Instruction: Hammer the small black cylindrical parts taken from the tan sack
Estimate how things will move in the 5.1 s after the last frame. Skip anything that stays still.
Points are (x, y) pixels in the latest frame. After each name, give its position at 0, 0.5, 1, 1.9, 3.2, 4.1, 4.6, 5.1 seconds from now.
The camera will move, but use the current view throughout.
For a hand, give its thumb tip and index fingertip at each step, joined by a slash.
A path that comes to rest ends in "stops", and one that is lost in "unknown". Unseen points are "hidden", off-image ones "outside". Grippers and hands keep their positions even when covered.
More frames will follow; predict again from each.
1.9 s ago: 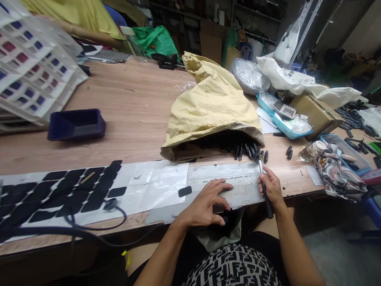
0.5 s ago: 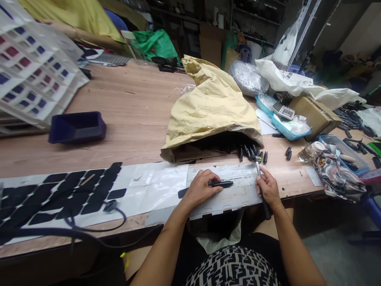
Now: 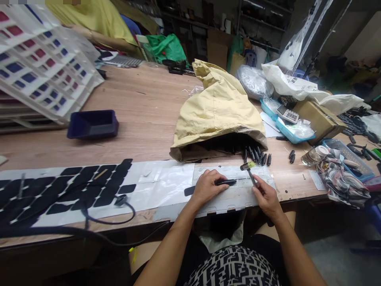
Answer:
small mallet with yellow tip and black handle: (257, 188) (244, 191) (245, 193) (265, 191) (262, 190) (245, 194) (249, 195) (261, 189)
small black cylindrical part: (226, 182) (225, 181) (225, 181) (225, 215) hidden hidden hidden hidden
small black cylindrical part: (245, 155) (245, 155) (245, 155) (245, 155) (240, 167) (227, 179) (227, 180) (230, 211)
left hand: (227, 185)/(227, 181) (227, 184)/(226, 182) (227, 184)/(226, 181) (225, 224)/(228, 217) (239, 171)/(237, 169) (229, 183)/(229, 179) (229, 182)/(230, 179) (230, 211)/(231, 207)
right hand: (254, 187)/(253, 174) (245, 196)/(239, 182) (247, 197)/(239, 184) (263, 178)/(261, 171) (260, 180)/(258, 172) (244, 198)/(238, 186) (249, 199)/(244, 186) (258, 177)/(257, 169)

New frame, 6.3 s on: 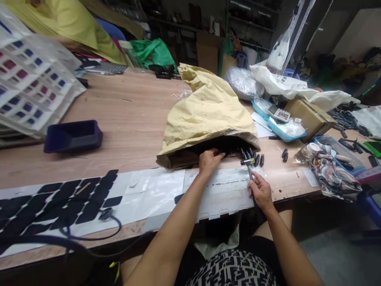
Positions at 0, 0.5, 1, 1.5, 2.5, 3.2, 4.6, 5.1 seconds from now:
small mallet with yellow tip and black handle: (254, 189) (253, 188) (253, 189) (239, 194) (253, 191) (252, 192) (237, 197) (241, 196)
small black cylindrical part: (219, 153) (219, 186) (221, 186) (218, 184) (221, 185) hidden hidden hidden
small black cylindrical part: hidden (216, 163) (216, 163) (216, 163) (216, 163) (216, 163) (215, 184) (217, 184)
left hand: (224, 153)/(220, 152) (215, 188)/(217, 185) (219, 187)/(220, 183) (219, 186)/(221, 182) (220, 187)/(222, 184) (222, 172)/(221, 167) (219, 185)/(222, 181) (219, 184)/(222, 181)
right hand: (250, 180)/(249, 172) (248, 181)/(248, 172) (249, 181)/(248, 171) (238, 199)/(232, 186) (248, 183)/(248, 173) (248, 183)/(247, 174) (236, 201)/(229, 188) (240, 200)/(233, 186)

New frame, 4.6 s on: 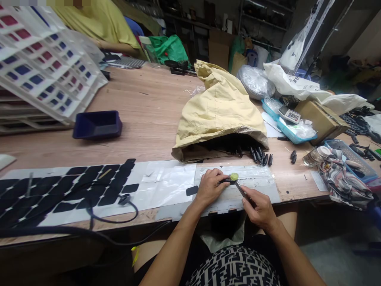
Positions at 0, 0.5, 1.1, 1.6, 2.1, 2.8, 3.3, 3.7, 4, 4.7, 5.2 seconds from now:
small mallet with yellow tip and black handle: (246, 195) (250, 195) (262, 191) (258, 192) (259, 189) (259, 191) (249, 193) (248, 195) (249, 197) (260, 193) (264, 193)
small black cylindrical part: (227, 180) (229, 180) (233, 200) hidden hidden hidden hidden hidden hidden hidden hidden
small black cylindrical part: (239, 151) (239, 151) (239, 151) (239, 151) (239, 152) (228, 181) (228, 180) (229, 180) (229, 180) hidden hidden
left hand: (228, 182)/(230, 178) (227, 181)/(230, 178) (232, 199)/(235, 197) (238, 185)/(237, 181) (243, 152)/(240, 158) (230, 184)/(227, 180) (231, 183)/(232, 178) (230, 183)/(232, 179) (230, 183)/(233, 179) (234, 224)/(237, 219) (252, 153)/(249, 161)
right hand: (245, 199)/(239, 185) (248, 198)/(243, 184) (258, 181)/(257, 172) (255, 183)/(254, 174) (255, 184)/(255, 174) (255, 183)/(254, 174) (246, 196)/(242, 183) (247, 198)/(240, 184) (249, 199)/(243, 186) (256, 185)/(255, 175) (264, 182)/(264, 173)

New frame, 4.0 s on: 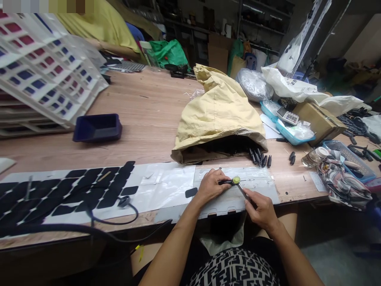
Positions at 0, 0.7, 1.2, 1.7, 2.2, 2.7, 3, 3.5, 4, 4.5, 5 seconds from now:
small mallet with yellow tip and black handle: (248, 198) (259, 194) (263, 194) (262, 195) (256, 195) (246, 195) (247, 196) (258, 193) (261, 194) (266, 192) (263, 194)
small black cylindrical part: (252, 156) (252, 156) (252, 156) (243, 167) (232, 181) (232, 181) (232, 181) (232, 181) hidden hidden hidden
left hand: (229, 184)/(232, 180) (233, 226)/(236, 221) (251, 154)/(248, 162) (241, 172)/(238, 173) (229, 183)/(230, 180) (229, 182)/(231, 179) (228, 182)/(231, 179) (228, 183)/(230, 180) (228, 228)/(234, 219) (248, 163)/(248, 164) (248, 166)/(247, 165)
right hand: (248, 200)/(242, 187) (255, 186)/(254, 177) (263, 183)/(263, 174) (261, 185)/(261, 175) (251, 191)/(250, 180) (244, 199)/(238, 185) (245, 198)/(239, 184) (255, 186)/(253, 176) (257, 184)/(257, 175) (267, 181)/(269, 174) (264, 183)/(266, 174)

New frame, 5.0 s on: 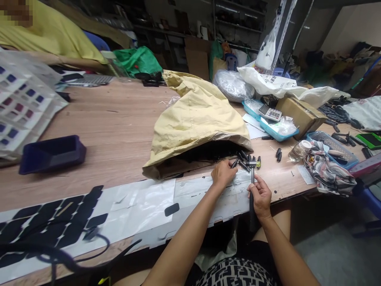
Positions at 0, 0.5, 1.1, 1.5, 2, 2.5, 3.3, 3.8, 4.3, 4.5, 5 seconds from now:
small mallet with yellow tip and black handle: (252, 195) (249, 196) (229, 199) (232, 199) (243, 197) (244, 198) (250, 195) (248, 195) (231, 201) (228, 203) (237, 202)
small black cylindrical part: (234, 164) (213, 189) (212, 188) (212, 188) (214, 191) hidden hidden hidden hidden hidden hidden
small black cylindrical part: (244, 166) (244, 166) (244, 166) (244, 166) (244, 166) (244, 166) (242, 165) (215, 189) stops
left hand: (235, 169)/(233, 168) (215, 192)/(216, 186) (216, 192)/(214, 187) (216, 190)/(214, 187) (217, 194)/(214, 191) (221, 235)/(218, 225) (240, 170)/(241, 166) (218, 192)/(218, 187) stops
right hand: (251, 184)/(253, 175) (246, 186)/(246, 175) (228, 203)/(219, 190) (231, 202)/(223, 189) (240, 188)/(238, 178) (240, 188)/(240, 178) (250, 184)/(252, 175) (246, 184)/(248, 174) (230, 205)/(224, 192) (229, 206)/(221, 194) (235, 204)/(229, 192)

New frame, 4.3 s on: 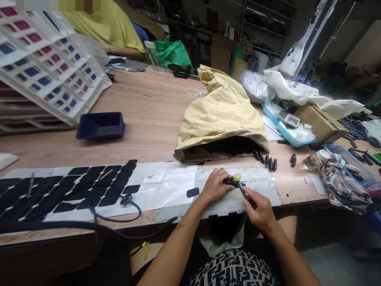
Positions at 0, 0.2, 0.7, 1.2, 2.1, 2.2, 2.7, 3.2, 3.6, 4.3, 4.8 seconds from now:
small mallet with yellow tip and black handle: (248, 196) (244, 198) (252, 198) (260, 196) (264, 194) (264, 194) (263, 195) (261, 195) (254, 197) (251, 200) (262, 196)
small black cylindrical part: (233, 183) (234, 182) (234, 183) (240, 210) hidden hidden hidden hidden hidden hidden hidden
small black cylindrical part: (256, 155) (256, 155) (256, 155) (256, 155) (261, 157) (260, 156) (249, 158) (232, 186) (230, 184) (231, 184) (235, 213)
left hand: (233, 186)/(233, 182) (233, 186)/(232, 183) (232, 186)/(233, 183) (231, 214)/(233, 210) (260, 160)/(259, 156) (260, 161)/(258, 156) (248, 162)/(246, 160) (231, 187)/(231, 184) (230, 186)/(232, 182) (230, 186)/(232, 182) (230, 213)/(235, 209)
right hand: (246, 200)/(242, 187) (244, 201)/(238, 188) (249, 201)/(245, 188) (257, 185)/(256, 177) (267, 185)/(268, 177) (266, 185)/(267, 177) (264, 186)/(265, 177) (259, 186)/(260, 176) (252, 196)/(250, 184) (251, 202)/(245, 189) (259, 185)/(259, 177)

